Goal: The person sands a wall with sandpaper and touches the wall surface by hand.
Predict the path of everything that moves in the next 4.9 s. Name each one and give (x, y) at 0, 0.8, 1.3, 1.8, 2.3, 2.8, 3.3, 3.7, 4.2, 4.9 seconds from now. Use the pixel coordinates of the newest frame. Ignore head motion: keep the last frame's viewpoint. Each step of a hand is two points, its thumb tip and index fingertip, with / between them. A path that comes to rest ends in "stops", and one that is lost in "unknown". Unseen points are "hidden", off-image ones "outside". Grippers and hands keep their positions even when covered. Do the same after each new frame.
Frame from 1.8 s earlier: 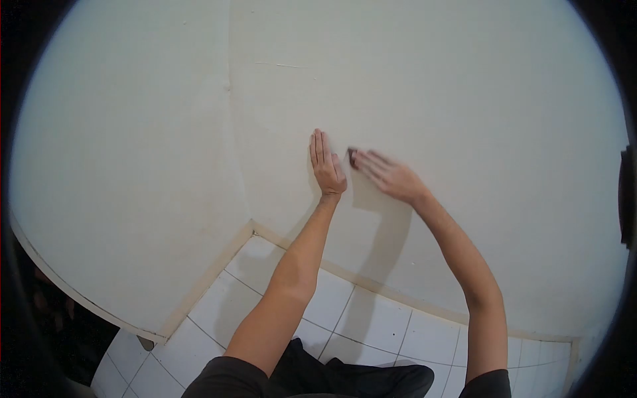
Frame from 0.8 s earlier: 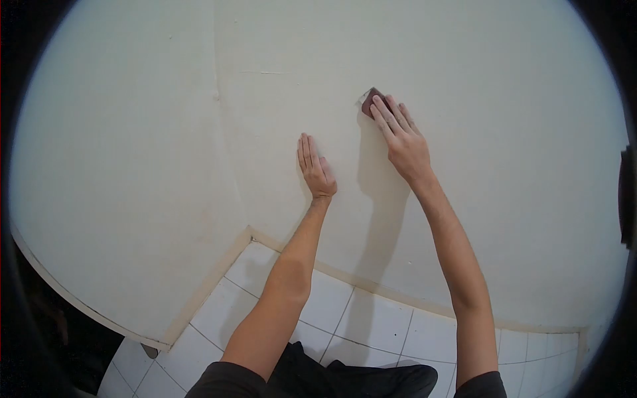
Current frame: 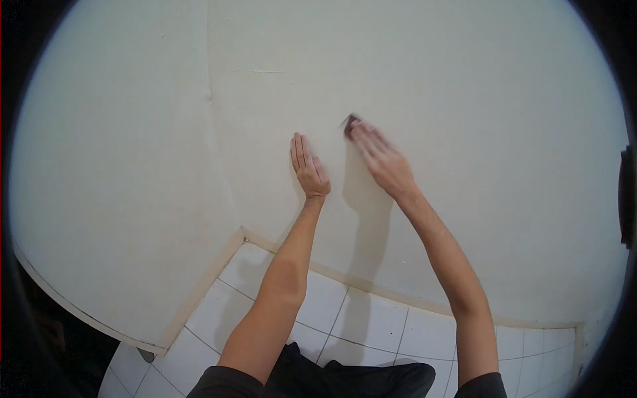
folded reddish-brown sandpaper: (359, 132) (360, 143) (389, 109) (384, 116) (368, 134) (380, 122) (395, 118) (403, 115) (375, 150) (393, 127)
right hand: (370, 152)/(359, 127) (369, 161)/(354, 141) (396, 134)/(388, 104) (391, 139)/(381, 112) (381, 148)/(367, 125) (387, 146)/(376, 123) (394, 143)/(381, 122) (399, 142)/(388, 118) (386, 165)/(372, 143) (389, 156)/(378, 132)

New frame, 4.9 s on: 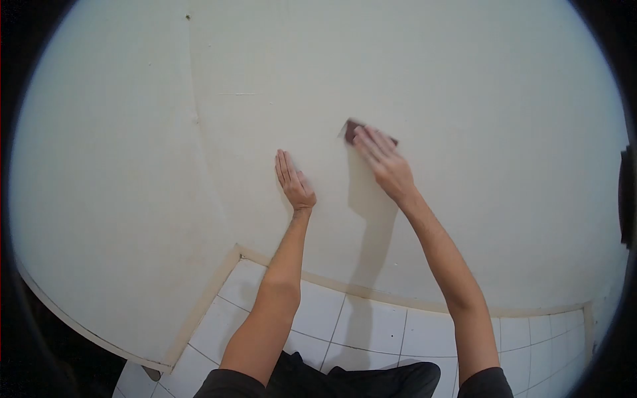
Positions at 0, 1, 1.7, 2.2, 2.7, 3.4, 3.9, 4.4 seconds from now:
folded reddish-brown sandpaper: (367, 137) (367, 176) (367, 173) (366, 173) (360, 181) (368, 174) (352, 175) (343, 176)
right hand: (366, 165)/(353, 143) (369, 202)/(357, 181) (370, 197)/(357, 178) (373, 198)/(356, 183) (371, 199)/(357, 183) (374, 197)/(361, 179) (363, 184)/(351, 168) (363, 190)/(350, 167)

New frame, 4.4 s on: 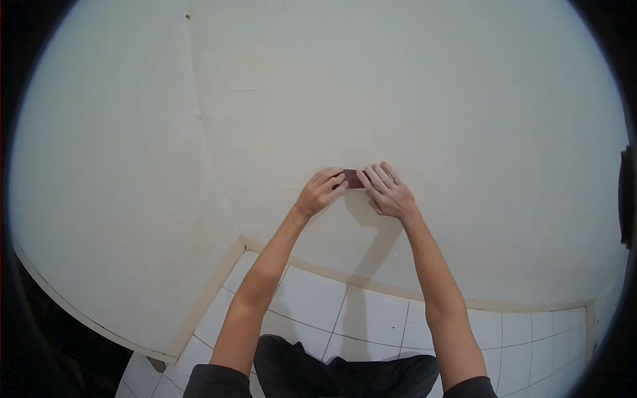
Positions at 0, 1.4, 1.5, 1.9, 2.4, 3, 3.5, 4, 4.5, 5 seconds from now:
folded reddish-brown sandpaper: (352, 179) (331, 164) (331, 163) (328, 173) (328, 179) (327, 162) (329, 153) stops
left hand: (340, 188)/(343, 184) (329, 180)/(330, 175) (330, 177)/(331, 171) (330, 187)/(330, 179) (329, 193)/(329, 185) (329, 178)/(330, 167) (332, 172)/(332, 157) (326, 167)/(324, 154) (328, 170)/(325, 155) (331, 166)/(328, 154)
right hand: (371, 192)/(360, 171) (377, 198)/(369, 175) (377, 199)/(369, 175) (376, 197)/(368, 173) (376, 195)/(367, 171) (377, 194)/(369, 170) (379, 194)/(374, 173) (374, 186)/(367, 165) (376, 186)/(368, 165) (374, 176)/(366, 157)

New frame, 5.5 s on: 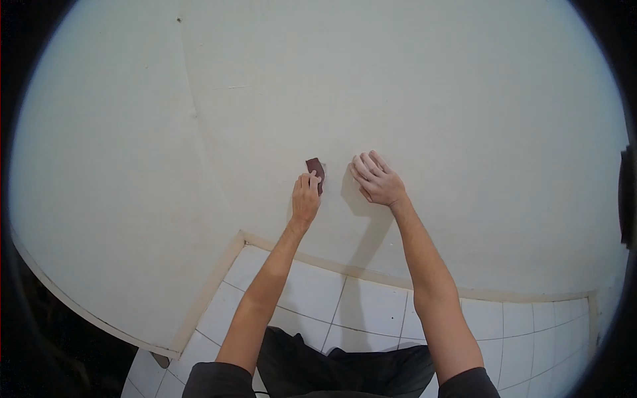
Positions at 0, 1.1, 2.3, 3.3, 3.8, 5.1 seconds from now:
folded reddish-brown sandpaper: (315, 176) (312, 176) (315, 181) (319, 172) (309, 111) (329, 123)
left hand: (315, 185)/(316, 177) (316, 185)/(313, 175) (319, 194)/(316, 180) (323, 183)/(318, 165) (322, 122)/(311, 110) (324, 142)/(324, 116)
right hand: (361, 184)/(353, 165) (364, 185)/(349, 159) (359, 178)/(344, 153) (358, 175)/(343, 150) (357, 174)/(341, 147) (380, 156)/(368, 121)

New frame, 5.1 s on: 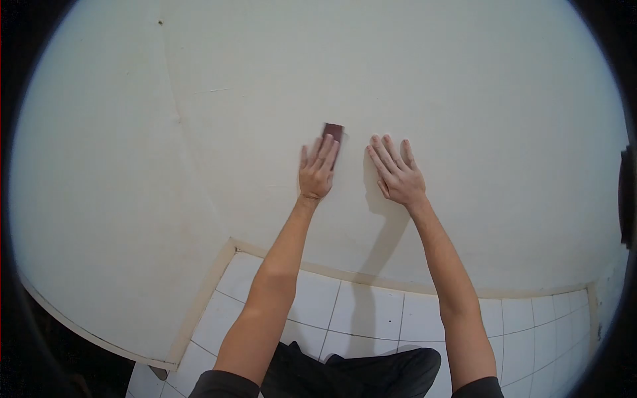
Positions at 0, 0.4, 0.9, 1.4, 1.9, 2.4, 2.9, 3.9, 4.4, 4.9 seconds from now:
folded reddish-brown sandpaper: (329, 145) (339, 152) (333, 152) (298, 150) (295, 155) (298, 138) (340, 150) (326, 180) (322, 119) (323, 115)
left hand: (324, 164)/(325, 138) (327, 169)/(335, 145) (327, 169)/(329, 145) (315, 169)/(311, 144) (308, 170)/(295, 148) (312, 156)/(298, 133) (328, 170)/(337, 147) (317, 197)/(326, 175) (306, 141)/(322, 113) (304, 136)/(318, 107)

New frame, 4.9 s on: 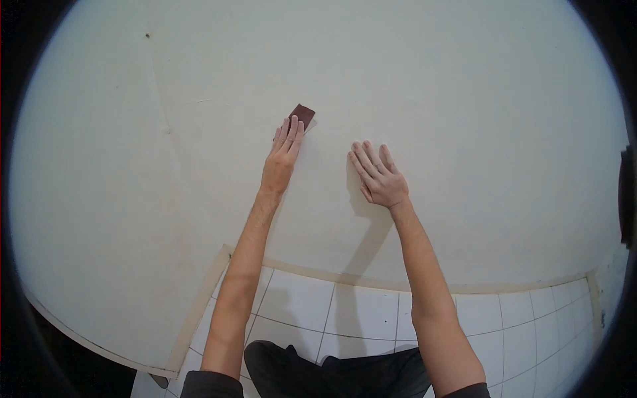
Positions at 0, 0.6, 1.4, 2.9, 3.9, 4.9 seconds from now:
folded reddish-brown sandpaper: (298, 122) (291, 122) (338, 192) (352, 138) (369, 159) (359, 174)
left hand: (281, 146)/(291, 115) (283, 154)/(292, 122) (321, 202)/(334, 184) (300, 142)/(287, 117) stops

